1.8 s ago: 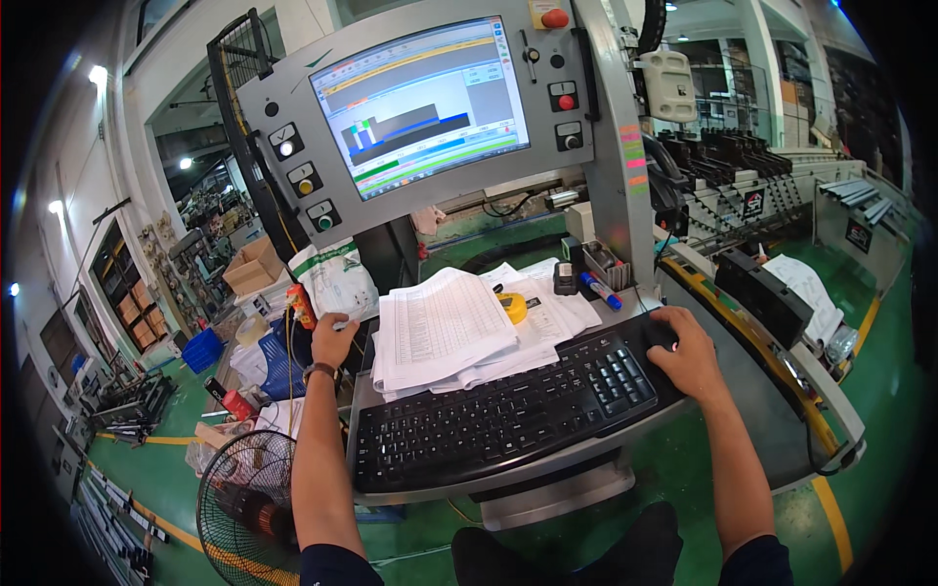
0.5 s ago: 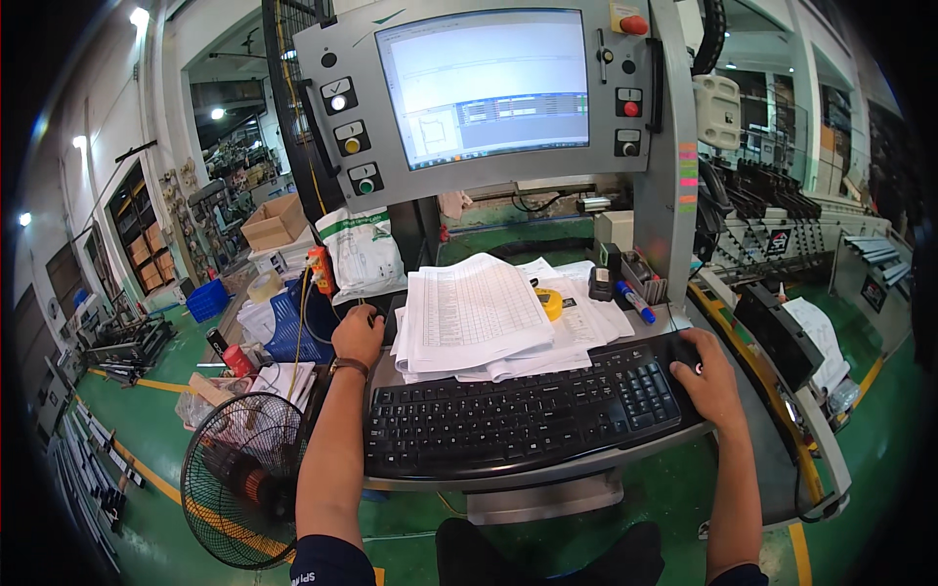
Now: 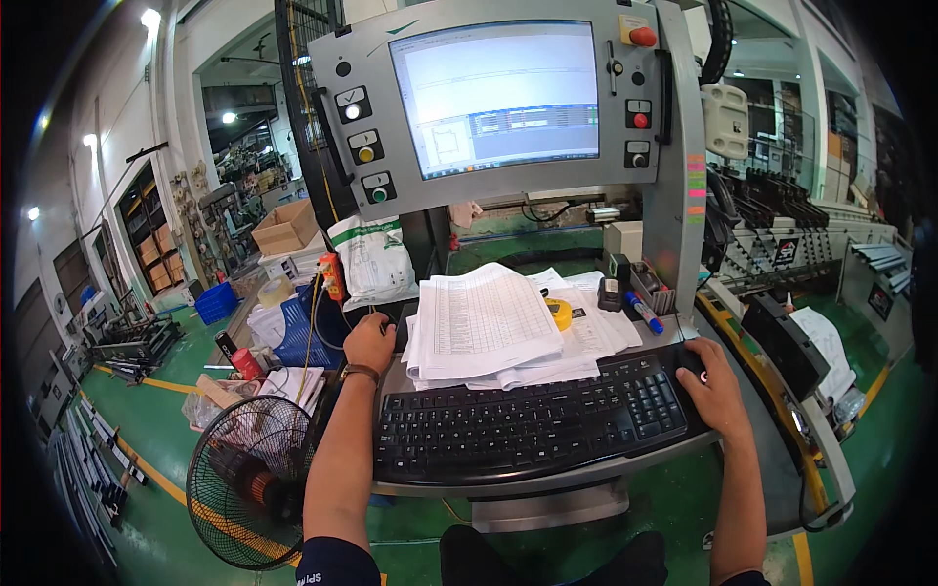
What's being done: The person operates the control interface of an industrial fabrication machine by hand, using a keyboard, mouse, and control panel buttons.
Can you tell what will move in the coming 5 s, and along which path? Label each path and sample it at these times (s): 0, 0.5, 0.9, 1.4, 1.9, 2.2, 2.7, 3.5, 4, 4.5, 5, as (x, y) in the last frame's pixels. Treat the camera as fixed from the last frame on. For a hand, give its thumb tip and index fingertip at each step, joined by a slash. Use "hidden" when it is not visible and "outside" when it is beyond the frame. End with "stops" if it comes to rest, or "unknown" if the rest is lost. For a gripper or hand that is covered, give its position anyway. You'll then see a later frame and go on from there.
left hand: (392, 325)/(384, 320) (392, 326)/(384, 321) (391, 327)/(384, 322) (391, 328)/(384, 324) (391, 328)/(384, 325) (391, 328)/(384, 326) (391, 329)/(384, 326) (391, 327)/(384, 325) (390, 327)/(383, 326) (386, 310)/(379, 308) (619, 458)/(626, 415)

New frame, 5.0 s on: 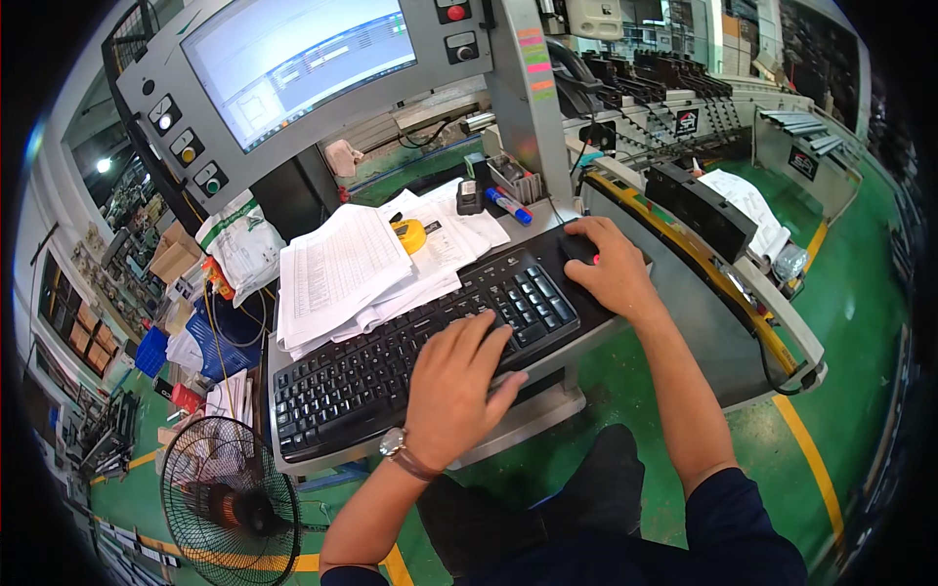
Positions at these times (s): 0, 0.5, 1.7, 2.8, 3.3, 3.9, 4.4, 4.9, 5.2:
left hand: (514, 373)/(502, 325) (542, 371)/(530, 314) (543, 373)/(534, 314) (544, 371)/(530, 315) (545, 374)/(531, 316) (545, 372)/(528, 315) (544, 374)/(531, 317) (545, 372)/(533, 315) (545, 374)/(533, 323)

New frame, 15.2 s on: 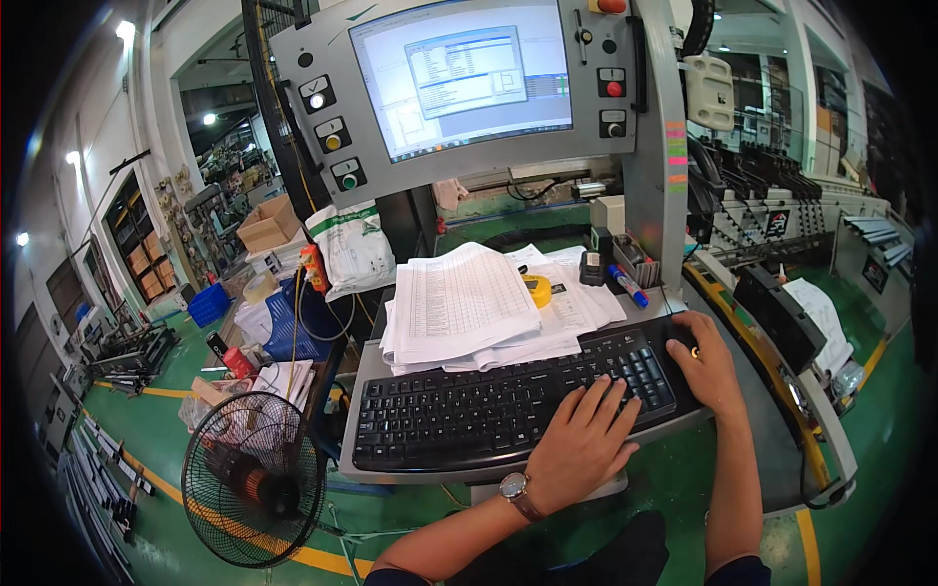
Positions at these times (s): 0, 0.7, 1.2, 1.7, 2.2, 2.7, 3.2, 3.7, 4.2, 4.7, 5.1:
left hand: (632, 447)/(634, 400) (609, 446)/(617, 402) (609, 445)/(617, 401) (626, 447)/(630, 402) unknown
right hand: (674, 346)/(679, 320) (655, 344)/(664, 320) (652, 347)/(666, 321) (669, 352)/(678, 321) (673, 348)/(680, 320) (674, 348)/(680, 318) stops

